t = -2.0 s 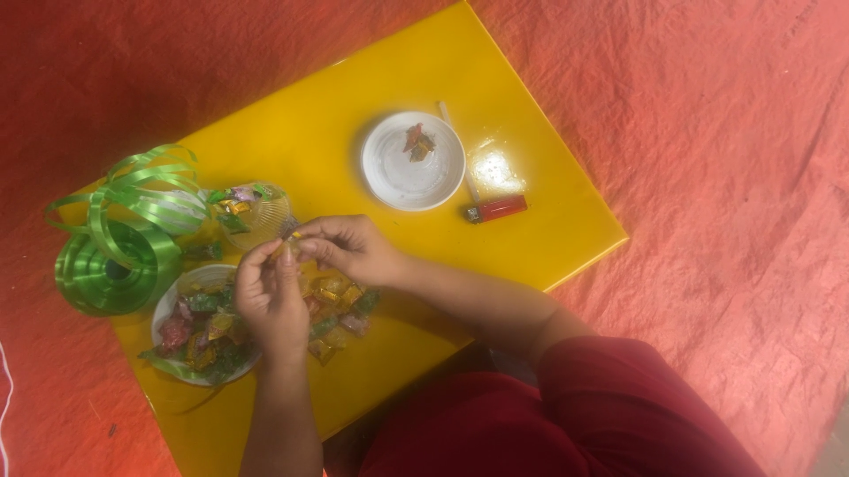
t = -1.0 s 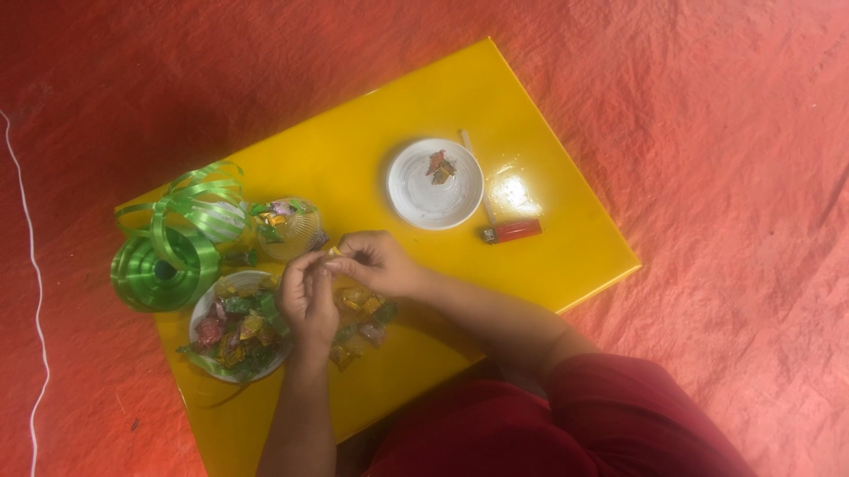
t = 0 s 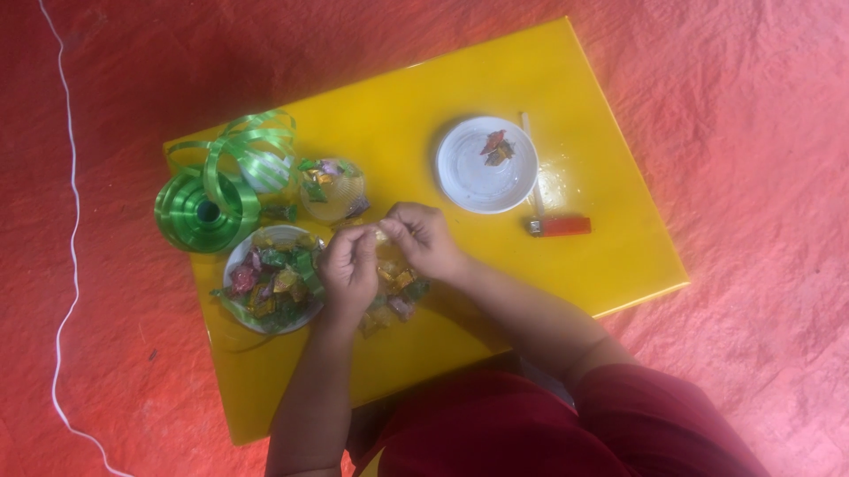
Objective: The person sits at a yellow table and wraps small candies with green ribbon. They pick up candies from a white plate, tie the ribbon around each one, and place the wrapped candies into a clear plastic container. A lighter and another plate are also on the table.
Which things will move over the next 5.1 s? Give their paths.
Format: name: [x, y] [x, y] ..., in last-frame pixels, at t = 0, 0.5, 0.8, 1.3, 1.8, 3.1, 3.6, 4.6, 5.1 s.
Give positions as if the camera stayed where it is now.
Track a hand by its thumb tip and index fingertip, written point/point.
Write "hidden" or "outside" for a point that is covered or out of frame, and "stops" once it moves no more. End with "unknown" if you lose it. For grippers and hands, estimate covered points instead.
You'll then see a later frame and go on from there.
yellow wrapped candy: [381, 235] [334, 226] [393, 293] hidden hidden hidden hidden hidden hidden
yellow wrapped candy: hidden hidden hidden hidden hidden hidden [348, 249] [370, 223] [338, 203]
left hand: [364, 233]/[374, 234] [317, 237]/[319, 221] [382, 277]/[385, 273] [302, 270]/[294, 262] [326, 267]/[303, 224] [341, 263]/[341, 227] [343, 257]/[345, 246] [379, 225]/[375, 216] [350, 222]/[328, 186]
right hand: [382, 218]/[389, 242] [426, 193]/[416, 209] [410, 193]/[402, 202] [400, 202]/[396, 206] [394, 207]/[389, 213] [386, 204]/[388, 216] [388, 199]/[387, 214] [385, 204]/[381, 192] [388, 222]/[379, 219]

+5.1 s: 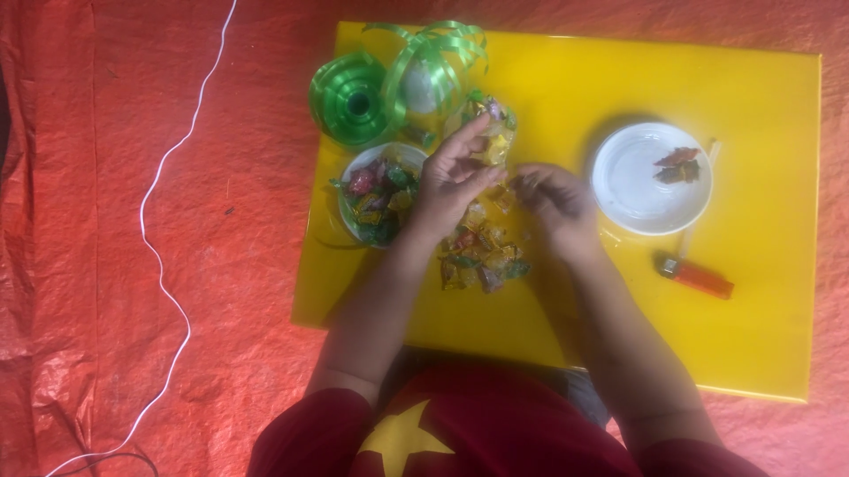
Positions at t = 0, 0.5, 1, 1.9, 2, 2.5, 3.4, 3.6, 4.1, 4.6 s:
yellow wrapped candy: [497, 146] [507, 158] [509, 169] [510, 182] [510, 186] [497, 159] hidden hidden hidden hidden
left hand: [499, 170]/[496, 125] [498, 176]/[506, 137] [513, 186]/[519, 151] [512, 191]/[524, 176] [513, 196]/[522, 186] [493, 154]/[507, 140] [481, 180]/[474, 172] [482, 188]/[477, 181] [486, 193]/[480, 182] [502, 175]/[511, 168]
right hand: [524, 188]/[518, 180] [526, 183]/[526, 169] [527, 184]/[518, 171] [503, 194]/[511, 192] [497, 202]/[506, 203] [536, 183]/[523, 198] [513, 189]/[506, 175] [500, 212]/[496, 216] [527, 183]/[521, 179] [523, 173]/[519, 162]

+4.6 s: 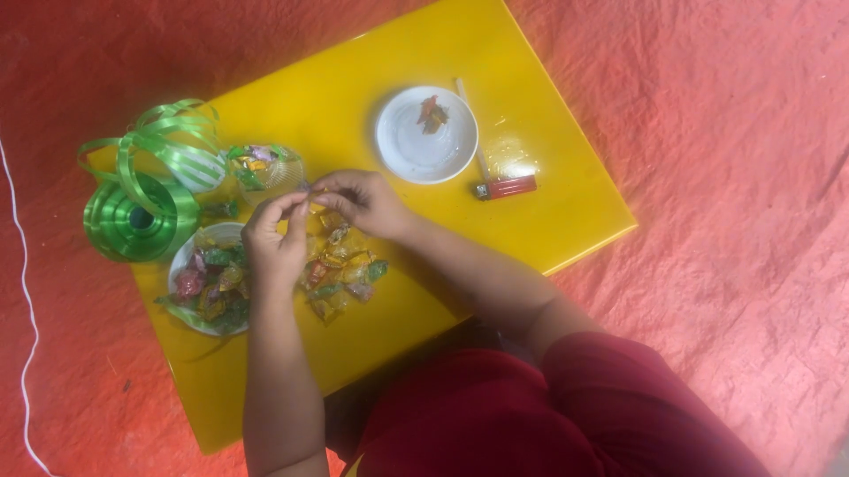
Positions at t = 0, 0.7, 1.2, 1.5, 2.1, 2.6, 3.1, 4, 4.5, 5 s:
purple wrapped candy: hidden hidden hidden hidden hidden hidden hidden [318, 213] [318, 219] [305, 200]
left hand: [304, 208]/[306, 198] [293, 204]/[293, 190] [300, 205]/[296, 195] [294, 203]/[297, 193] [304, 221]/[307, 204] [308, 219]/[307, 206] [314, 220]/[314, 209] [314, 230]/[308, 204] [308, 238]/[311, 223] [306, 206]/[296, 191]
right hand: [315, 197]/[307, 189] [313, 194]/[307, 199] [332, 178]/[319, 167] [330, 190]/[317, 172] [306, 205]/[304, 215] [317, 207]/[310, 206] [324, 214]/[317, 214] [321, 221]/[312, 212] [326, 219]/[312, 216] [328, 189]/[320, 189]

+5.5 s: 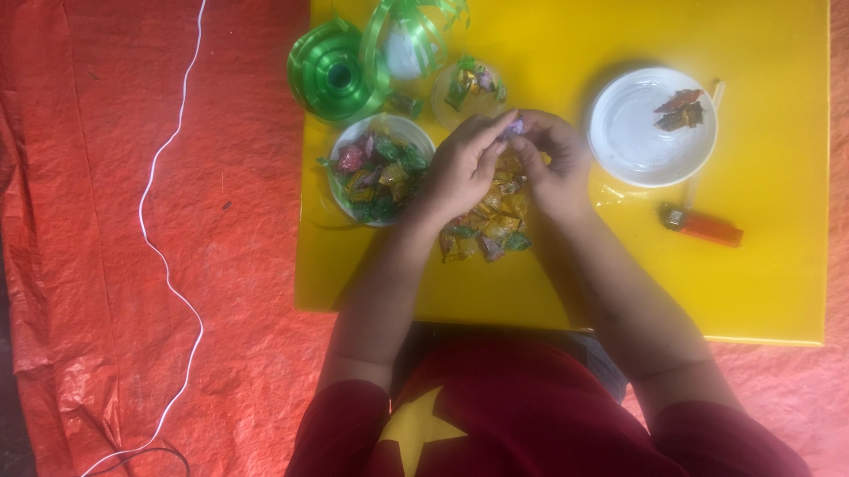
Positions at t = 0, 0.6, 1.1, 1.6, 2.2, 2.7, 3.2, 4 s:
purple wrapped candy: [513, 129] [505, 141] [505, 143] [499, 139] [518, 123] [513, 126] [507, 139] [520, 129]
left hand: [497, 144]/[517, 108] [506, 136]/[512, 132] [504, 135]/[512, 134] [497, 125]/[508, 123] [498, 133]/[513, 124] [505, 138]/[516, 131] [499, 138]/[504, 140] [515, 147]/[514, 136]
right hand: [513, 134]/[509, 122] [506, 142]/[496, 133] [509, 144]/[514, 152] [502, 145]/[507, 128] [515, 133]/[514, 115] [521, 134]/[512, 122] [514, 141]/[506, 133] [533, 126]/[521, 121]

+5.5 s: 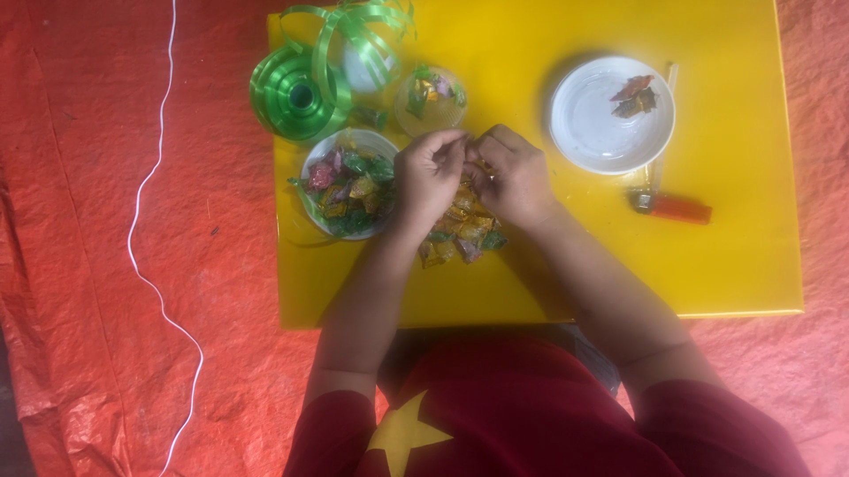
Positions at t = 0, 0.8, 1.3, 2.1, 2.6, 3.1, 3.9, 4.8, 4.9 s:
purple wrapped candy: [468, 143] [465, 141] [458, 147] [466, 157] [470, 157] [472, 167] [468, 140] [465, 173] [467, 168]
left hand: [457, 140]/[466, 136] [460, 131]/[467, 126] [461, 132]/[466, 126] [469, 154]/[477, 142] [469, 156]/[475, 152] [469, 159]/[465, 166] [468, 149]/[473, 126] [475, 177]/[474, 173] [474, 172]/[473, 169]
right hand: [462, 158]/[472, 161] [466, 148]/[473, 140] [459, 152]/[463, 144] [461, 173]/[471, 155] [461, 175]/[474, 162] [463, 176]/[485, 180] [479, 146]/[477, 136] [474, 171]/[477, 173] [474, 167]/[480, 172]

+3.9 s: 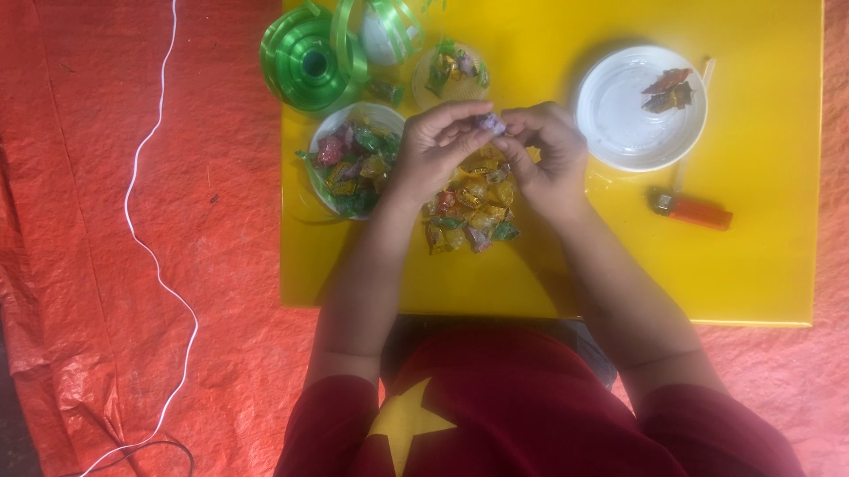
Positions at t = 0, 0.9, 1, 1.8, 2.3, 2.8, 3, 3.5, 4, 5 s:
purple wrapped candy: [491, 125] [485, 159] [488, 154] [486, 133] [483, 148] [493, 137] [494, 136] [493, 120] [486, 140] [490, 140]
left hand: [491, 134]/[498, 110] [495, 164]/[495, 160] [494, 159]/[493, 156] [481, 142]/[492, 117] [486, 153]/[489, 149] [491, 130]/[493, 135] [489, 125]/[493, 131] [484, 122]/[504, 102] [488, 119]/[497, 115] [493, 137]/[491, 137]
right hand: [502, 132]/[501, 120] [494, 158]/[497, 160] [495, 154]/[500, 159] [489, 142]/[492, 141] [489, 157]/[493, 155] [496, 142]/[500, 146] [496, 136]/[502, 141] [495, 131]/[495, 127] [490, 132]/[491, 135] [486, 145]/[492, 148]

